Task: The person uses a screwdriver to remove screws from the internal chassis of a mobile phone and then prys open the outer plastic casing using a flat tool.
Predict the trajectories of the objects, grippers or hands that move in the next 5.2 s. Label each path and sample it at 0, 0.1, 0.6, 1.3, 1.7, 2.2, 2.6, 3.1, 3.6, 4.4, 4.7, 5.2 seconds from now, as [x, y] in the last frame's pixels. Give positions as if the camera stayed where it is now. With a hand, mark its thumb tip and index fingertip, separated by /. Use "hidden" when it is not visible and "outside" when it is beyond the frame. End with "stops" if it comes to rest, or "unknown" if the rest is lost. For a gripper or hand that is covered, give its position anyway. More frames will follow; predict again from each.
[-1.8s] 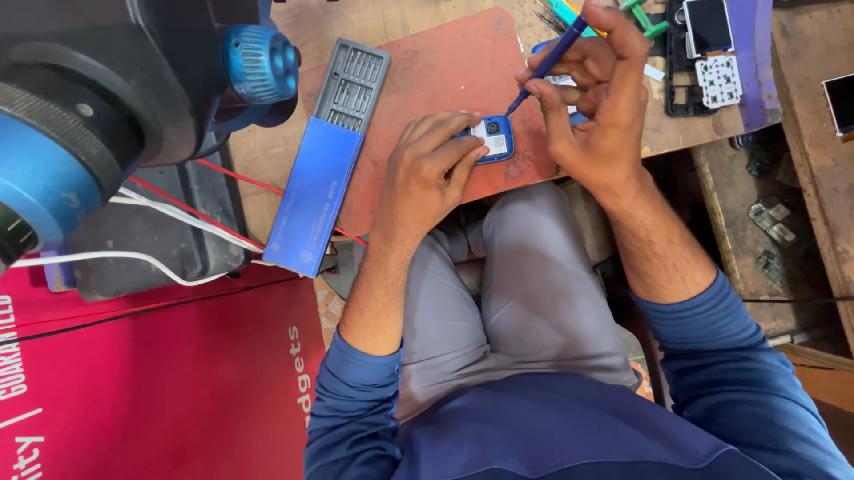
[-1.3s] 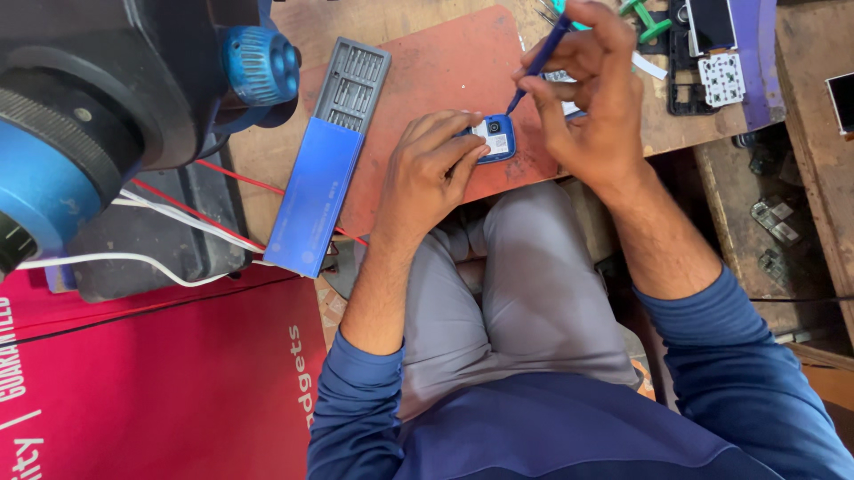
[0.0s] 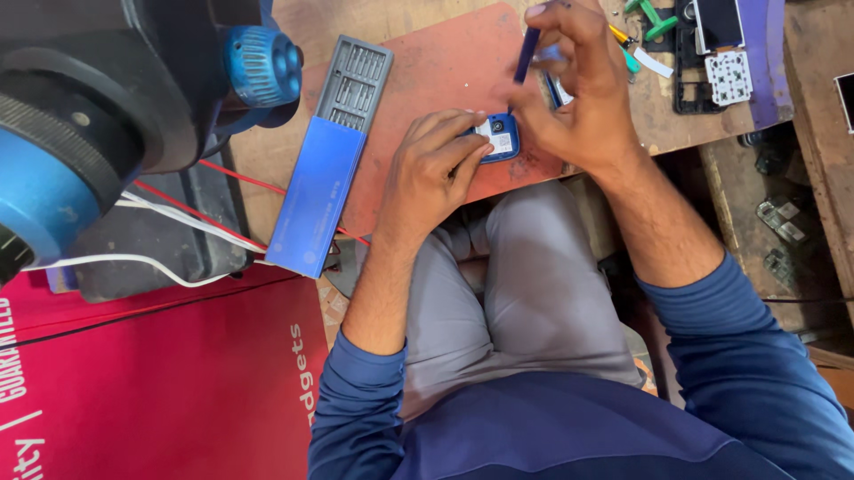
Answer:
dark blue precision screwdriver: [526, 59] [527, 56] [519, 63] [521, 67] [518, 69] [531, 54] [548, 50] [532, 62] [484, 119] [459, 136] [464, 121] [465, 134]
blue mobile phone body: [478, 141] [478, 141] [478, 142] [477, 141] [476, 141] [476, 141] [475, 142] [467, 144] [466, 144] [463, 147] stops
right hand: [506, 78]/[537, 22] [508, 77]/[542, 19] [511, 78]/[521, 24] [525, 83]/[539, 25] [516, 98]/[535, 32] [524, 76]/[554, 13] [535, 68]/outside [507, 89]/[581, 24] [477, 141]/[499, 86] [460, 152]/[463, 109] [456, 139]/[461, 88] [467, 148]/[466, 103]

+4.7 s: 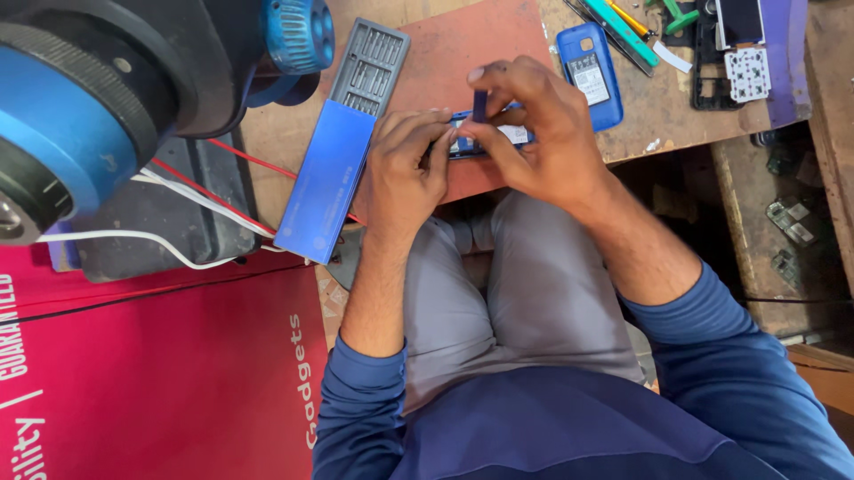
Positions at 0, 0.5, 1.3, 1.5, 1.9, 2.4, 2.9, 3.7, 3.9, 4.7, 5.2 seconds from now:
dark blue precision screwdriver: [479, 109] [480, 123] [490, 104] [483, 123] [494, 104] [512, 78] [517, 50] [468, 65] [471, 64] [479, 58] [474, 69]
right hand: [469, 128]/[478, 74] [480, 137]/[483, 90] [477, 131]/[497, 70] [488, 138]/[490, 92] [479, 132]/[504, 67] [500, 103]/[555, 36] [499, 78]/[563, 7] [465, 85]/[463, 26] [476, 83]/[478, 27] [475, 82]/[482, 25] [481, 91]/[489, 30]

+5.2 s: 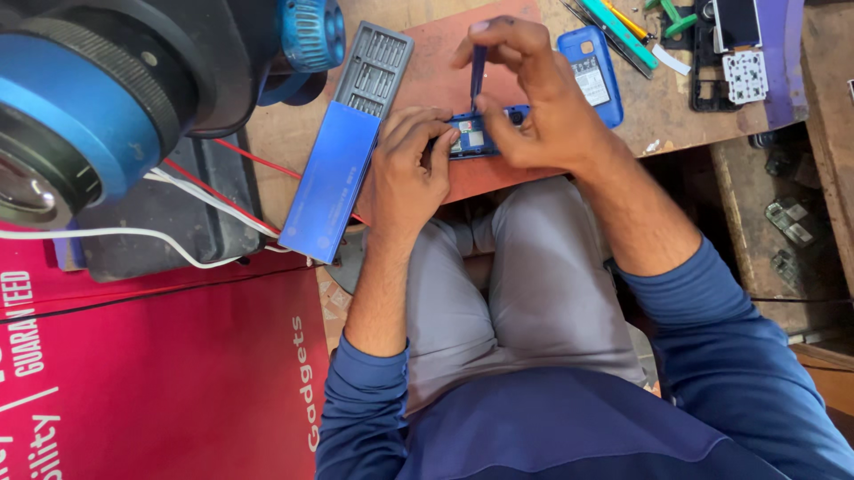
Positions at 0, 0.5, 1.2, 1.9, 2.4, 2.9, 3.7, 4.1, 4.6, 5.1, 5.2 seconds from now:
dark blue precision screwdriver: [476, 71] [487, 64] [501, 55] [685, 32] [716, 47] [669, 64] [561, 97] [550, 95] [537, 91] stops
blue mobile phone body: [478, 135] [478, 134] [473, 134] [472, 133] [472, 133] [464, 135] [465, 160] stops
blue and grey screwdriver bit case: [346, 143] [346, 143] [346, 143] [346, 143] [346, 143] [346, 143] [346, 143] [346, 143] [345, 142] [325, 100] [326, 100]
left hand: [452, 132]/[447, 131] [452, 131]/[446, 130] [448, 122]/[444, 115] [561, 137]/[571, 116] [555, 125]/[580, 103] [485, 144]/[468, 69] [489, 182]/[479, 136] [489, 185]/[480, 136] [426, 152]/[399, 114] [366, 108]/[341, 67] [390, 125]/[367, 84]
right hand: [483, 93]/[492, 33] [487, 87]/[505, 25] [488, 79]/outside [709, 33]/outside [737, 63]/outside [635, 84]/[804, 21] [544, 115]/[611, 71] [534, 109]/[591, 65] [518, 106]/[571, 61] [521, 105]/[577, 57] [519, 106]/[569, 58]

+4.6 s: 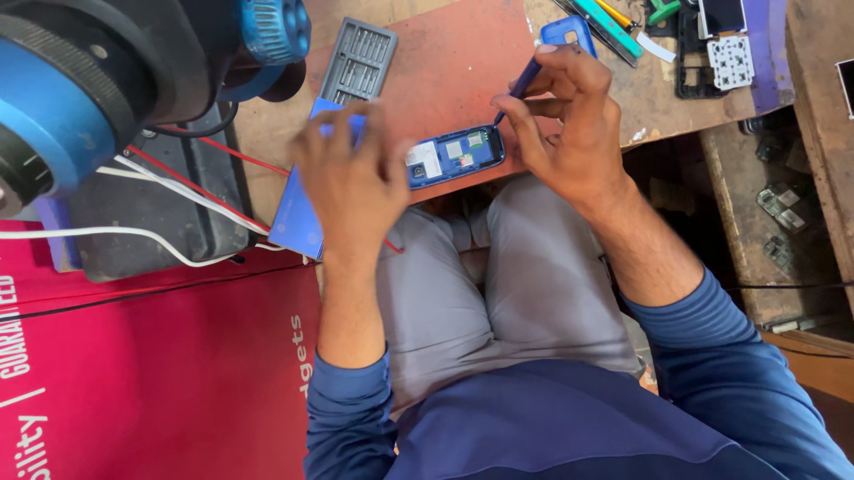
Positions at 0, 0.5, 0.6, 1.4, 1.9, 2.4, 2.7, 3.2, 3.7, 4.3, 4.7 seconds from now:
dark blue precision screwdriver: [522, 83] [525, 82] [520, 82] [503, 86] [518, 80] [502, 83] [518, 73] [516, 75] [515, 77] [594, 54] [655, 60]
blue and grey screwdriver bit case: [332, 139] [313, 98] stops
left hand: [415, 147]/[387, 110] [355, 105]/[329, 65] [380, 121]/[355, 80] [477, 177]/[456, 132] [474, 178]/[455, 132] [475, 180]/[456, 133] [474, 180]/[456, 133] [475, 181]/[455, 133] [474, 180]/[454, 132] [475, 162]/[457, 118] [491, 122]/[485, 122]
right hand: [505, 99]/[554, 51] [507, 97]/[559, 47] [505, 98]/[551, 48] [499, 112]/[529, 57] [504, 96]/[548, 49] [492, 97]/[520, 47] [507, 98]/[538, 34] [501, 99]/[533, 40] [505, 104]/[544, 44] [578, 71]/[671, 9] [635, 76]/[745, 22]

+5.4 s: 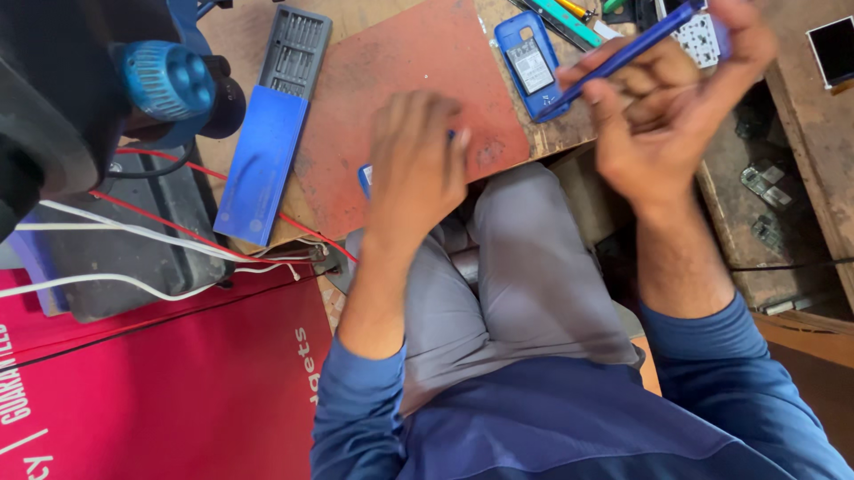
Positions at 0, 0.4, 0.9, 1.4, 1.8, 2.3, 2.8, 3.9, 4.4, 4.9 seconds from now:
dark blue precision screwdriver: [621, 59] [469, 130] [420, 156] [425, 152] [411, 177] [428, 148] [534, 75] [484, 72] [478, 85] [478, 85]
red wire lead: [283, 216] [283, 216] [283, 216] [283, 216] [283, 216] [283, 216] [283, 216] [283, 216] [293, 214] [251, 244]
left hand: [474, 147]/[459, 111] [431, 189]/[412, 148] [436, 189]/[413, 149] [436, 186]/[413, 147] [434, 186]/[413, 147] [434, 187]/[413, 145] [479, 165]/[461, 122] [313, 226]/[311, 231] [354, 240]/[361, 228] [252, 272]/[259, 270]
right hand: [591, 91]/[702, 30] [494, 136]/[547, 85] [482, 147]/[511, 107] [475, 141]/[494, 88] [479, 145]/[488, 104] [482, 134]/[504, 76] [555, 59]/outside [505, 73]/[507, 64] [497, 88]/[501, 49] [496, 108]/[498, 68]

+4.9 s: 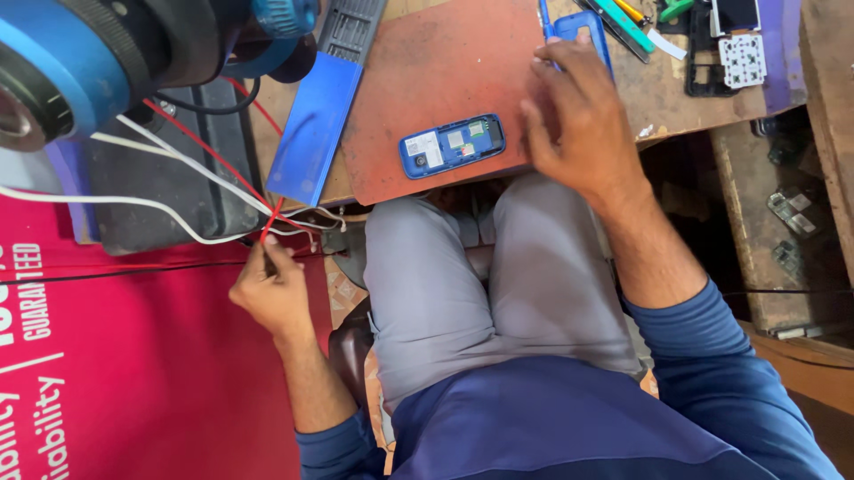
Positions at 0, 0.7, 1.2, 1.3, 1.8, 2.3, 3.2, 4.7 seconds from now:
blue mobile phone body: [451, 145] [455, 145] [453, 142] [449, 139] [436, 136] [427, 131] [409, 135] [424, 144]
red wire lead: [278, 207] [273, 178] stops
teal flat tool: [622, 21] [631, 22] [636, 17] [649, 7] [606, 4] [676, 14] [654, 18] [654, 18]
black metal tweezers: [615, 31] [615, 31] [615, 31] [615, 31] [615, 31] [615, 31] [559, 95] [549, 152]
left hand: [273, 235]/[279, 234] [458, 182]/[429, 126] [463, 168]/[438, 111] [460, 164]/[432, 108] [451, 152]/[419, 104] [441, 146]/[412, 103] [415, 125]/[363, 87] [443, 143]/[393, 115]
right hand: [538, 104]/[547, 64] [652, 45]/[651, 26] [651, 28]/[667, 16] [664, 19]/outside [634, 20]/[639, 11] [688, 25]/[692, 19] [552, 85]/[574, 83] [500, 155]/[516, 149]

